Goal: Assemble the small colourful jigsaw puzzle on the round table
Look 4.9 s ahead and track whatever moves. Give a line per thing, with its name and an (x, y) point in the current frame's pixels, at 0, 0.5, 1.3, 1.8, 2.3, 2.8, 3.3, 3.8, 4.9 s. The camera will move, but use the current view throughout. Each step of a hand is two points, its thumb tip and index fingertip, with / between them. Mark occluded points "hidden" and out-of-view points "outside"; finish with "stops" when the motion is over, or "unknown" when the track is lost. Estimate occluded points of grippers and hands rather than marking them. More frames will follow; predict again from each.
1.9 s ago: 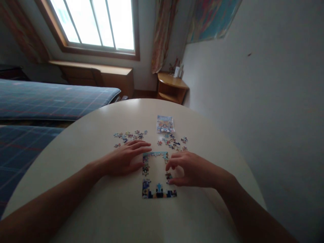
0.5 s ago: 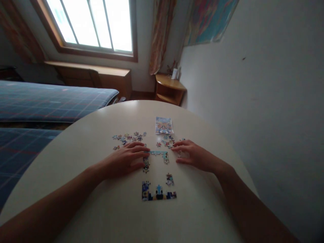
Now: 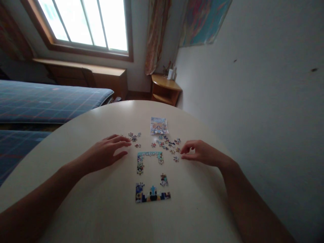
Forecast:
small jigsaw edge piece: (176, 159) (175, 160) (174, 161) (173, 163) (175, 161) (163, 160) (139, 176) (139, 177) (139, 180)
left hand: (127, 153)/(131, 147) (130, 155)/(134, 152) (134, 159)/(139, 156) (134, 165)/(143, 155) (131, 156)/(137, 149) (132, 166)/(140, 152) (136, 192)/(142, 150) (137, 191)/(142, 151) (138, 193)/(143, 153)
right hand: (182, 157)/(182, 156) (177, 160)/(173, 161) (174, 165)/(175, 160) (176, 164)/(176, 162) (177, 165)/(175, 162) (166, 160)/(164, 161) (142, 177)/(138, 176) (142, 178)/(138, 178) (145, 199)/(140, 189)

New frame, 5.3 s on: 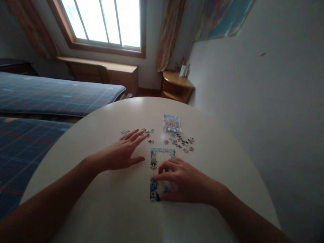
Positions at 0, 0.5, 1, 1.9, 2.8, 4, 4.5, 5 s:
small colourful jigsaw piece: (125, 142) (125, 142) (125, 142) (125, 141) (151, 151) (157, 160) (157, 159) (162, 157)
left hand: (144, 159)/(148, 136) (153, 183)/(157, 144) (134, 144)/(135, 132) (125, 142)/(122, 141) (152, 152)/(148, 153) (160, 163)/(153, 165) (158, 161)/(155, 164) (164, 158)/(158, 159)
right hand: (162, 200)/(153, 182) (171, 200)/(164, 166) (177, 171)/(175, 155) (184, 147)/(181, 144) (164, 160)/(162, 153) (158, 165)/(156, 160) (161, 163)/(155, 161) (161, 165)/(160, 160)

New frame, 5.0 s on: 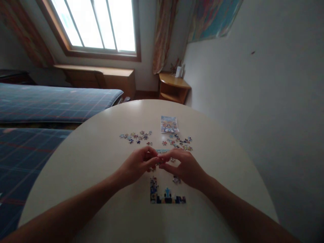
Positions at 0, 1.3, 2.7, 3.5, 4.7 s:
small colourful jigsaw piece: (159, 158) (176, 171) stops
left hand: (162, 159)/(157, 160) (174, 219)/(182, 191) (174, 220)/(183, 191) (172, 211)/(182, 192) (155, 158)/(156, 155)
right hand: (160, 166)/(159, 160) (177, 169)/(175, 171) (188, 146)/(187, 145) (193, 149)/(192, 149) (179, 147)/(175, 141)

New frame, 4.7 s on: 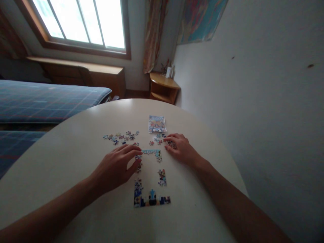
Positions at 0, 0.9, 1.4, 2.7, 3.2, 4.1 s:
left hand: (141, 159)/(142, 155) (138, 153)/(140, 145) (138, 153)/(140, 145) (137, 153)/(139, 145) (136, 152)/(137, 144) (136, 152)/(137, 144)
right hand: (166, 146)/(163, 141) (163, 146)/(162, 144) (164, 145)/(163, 143) (168, 142)/(166, 137) (179, 140)/(175, 139) (176, 141)/(172, 140)

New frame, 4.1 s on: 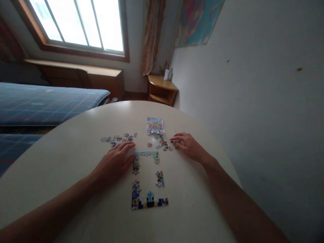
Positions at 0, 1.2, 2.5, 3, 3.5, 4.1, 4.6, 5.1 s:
left hand: (134, 154)/(134, 146) (134, 154)/(135, 146) (134, 155)/(136, 147) (134, 155)/(136, 147) (134, 155)/(135, 146) (113, 140)/(112, 134) (126, 145)/(130, 134) (124, 143)/(129, 138)
right hand: (174, 142)/(169, 141) (185, 137)/(182, 136) (169, 143)/(167, 141) (169, 144)/(167, 140) (167, 144)/(164, 142) (164, 147)/(160, 140) (156, 150)/(155, 136) (159, 149)/(156, 138)

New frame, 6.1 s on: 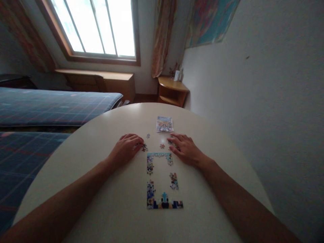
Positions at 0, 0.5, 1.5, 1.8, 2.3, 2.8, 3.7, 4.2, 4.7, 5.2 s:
small pale jigsaw piece: hidden (142, 143) (158, 155) (172, 164) (172, 170) (170, 167) stops
left hand: (142, 144)/(144, 145) (142, 144)/(146, 140) (159, 156)/(155, 151) (172, 203)/(177, 192) (172, 221)/(180, 198) (171, 221)/(179, 199) (168, 194)/(176, 177) (168, 196)/(176, 176) (168, 196)/(176, 176) (168, 192)/(176, 175)
right hand: (170, 147)/(167, 140) (170, 147)/(167, 140) (159, 157)/(159, 159) (173, 163)/(173, 168) (174, 169)/(174, 172) (172, 166)/(173, 168) (174, 166)/(174, 166) stops

